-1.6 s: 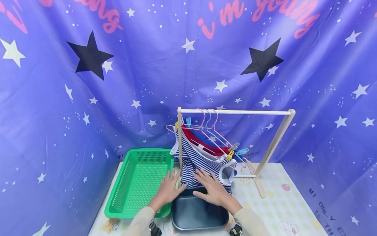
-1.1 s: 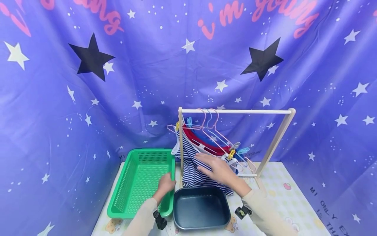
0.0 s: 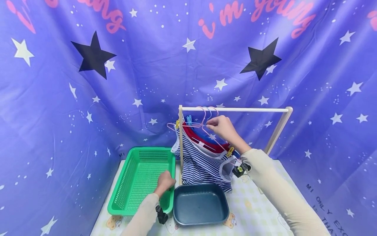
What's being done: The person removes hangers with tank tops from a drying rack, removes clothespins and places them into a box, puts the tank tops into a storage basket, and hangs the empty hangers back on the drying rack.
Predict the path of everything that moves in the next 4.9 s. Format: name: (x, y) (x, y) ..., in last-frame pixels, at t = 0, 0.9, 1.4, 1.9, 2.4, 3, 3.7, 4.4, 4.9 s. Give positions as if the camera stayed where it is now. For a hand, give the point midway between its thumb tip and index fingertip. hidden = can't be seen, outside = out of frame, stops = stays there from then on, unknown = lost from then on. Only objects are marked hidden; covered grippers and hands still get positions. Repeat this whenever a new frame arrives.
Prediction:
pink hanger: (202, 130) (203, 130) (202, 129) (209, 131) (215, 135) (227, 142) (231, 148) (202, 150) (201, 149)
navy and white striped tank top: (203, 167) (203, 167) (203, 166) (207, 167) (212, 169) (218, 173) (220, 177) (204, 182) (203, 181)
yellow clothespin: (177, 124) (177, 124) (177, 123) (184, 121) (186, 126) (196, 130) (196, 137) (169, 151) (170, 154)
yellow clothespin: (231, 151) (229, 154) (230, 153) (238, 155) (246, 160) hidden hidden (241, 159) (235, 157)
right hand: (211, 125) (212, 135) (210, 133) (217, 134) (223, 135) (237, 142) (244, 146) (214, 149) (212, 151)

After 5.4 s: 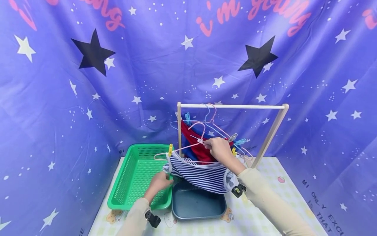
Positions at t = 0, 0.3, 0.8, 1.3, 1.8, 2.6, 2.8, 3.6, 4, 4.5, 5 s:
left hand: (176, 182) (175, 166) (172, 142) (177, 146) (175, 147) (173, 147) stops

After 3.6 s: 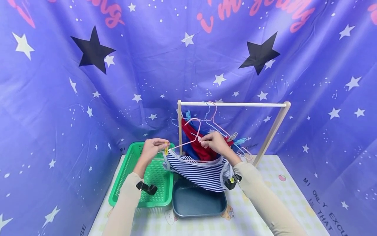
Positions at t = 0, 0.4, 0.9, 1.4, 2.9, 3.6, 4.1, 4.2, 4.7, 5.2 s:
yellow clothespin: (166, 149) (166, 150) (167, 150) (168, 149) (170, 148) (170, 149) (170, 149) (170, 149) (170, 149) (176, 146)
left hand: (172, 143) (173, 143) (173, 144) (174, 142) (176, 141) (175, 142) (175, 143) (175, 143) (175, 143) (182, 144)

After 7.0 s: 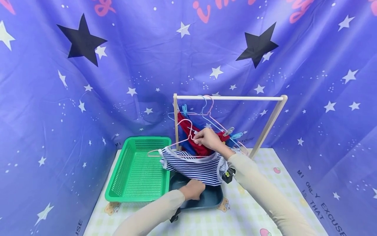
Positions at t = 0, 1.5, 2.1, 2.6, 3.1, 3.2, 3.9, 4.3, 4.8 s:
pink hanger: (190, 142) (190, 139) (190, 139) (189, 141) (185, 149) (183, 149) (179, 152) stops
navy and white striped tank top: (194, 167) (193, 166) (193, 166) (194, 167) (188, 165) (185, 164) stops
yellow clothespin: hidden hidden hidden hidden (220, 164) (218, 167) (216, 168) stops
left hand: (203, 197) (198, 195) (201, 197) (207, 192) (213, 182) (216, 179) (221, 169) (218, 174) (217, 171)
right hand: (199, 141) (199, 137) (199, 138) (199, 141) (196, 151) (194, 152) (190, 157) stops

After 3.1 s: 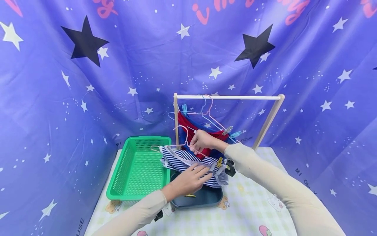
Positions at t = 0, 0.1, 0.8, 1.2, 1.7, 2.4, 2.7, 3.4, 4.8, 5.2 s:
pink hanger: (186, 147) (184, 148) (179, 151) (179, 150) (177, 151) (178, 150) (178, 149) (178, 149) (186, 137) (185, 137)
yellow clothespin: (220, 162) (218, 165) (215, 166) (215, 168) (213, 167) (212, 168) (211, 167) (212, 167) hidden hidden
left hand: (213, 180) (216, 177) (221, 167) (218, 172) (217, 168) (216, 168) (215, 167) (214, 167) (204, 181) (206, 187)
right hand: (196, 150) (194, 151) (190, 155) (189, 154) (188, 154) (188, 152) (188, 152) (188, 151) (197, 136) (196, 135)

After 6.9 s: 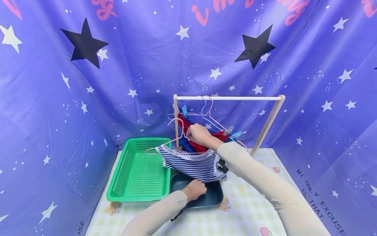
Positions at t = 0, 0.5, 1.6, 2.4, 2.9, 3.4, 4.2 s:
pink hanger: (183, 140) (182, 140) (182, 141) (184, 141) (186, 140) (189, 139) (193, 141)
left hand: (205, 195) (206, 196) (205, 194) (189, 150) (172, 140) (171, 144) (171, 144)
right hand: (192, 138) (191, 139) (191, 140) (194, 140) (195, 140) (199, 138) (202, 141)

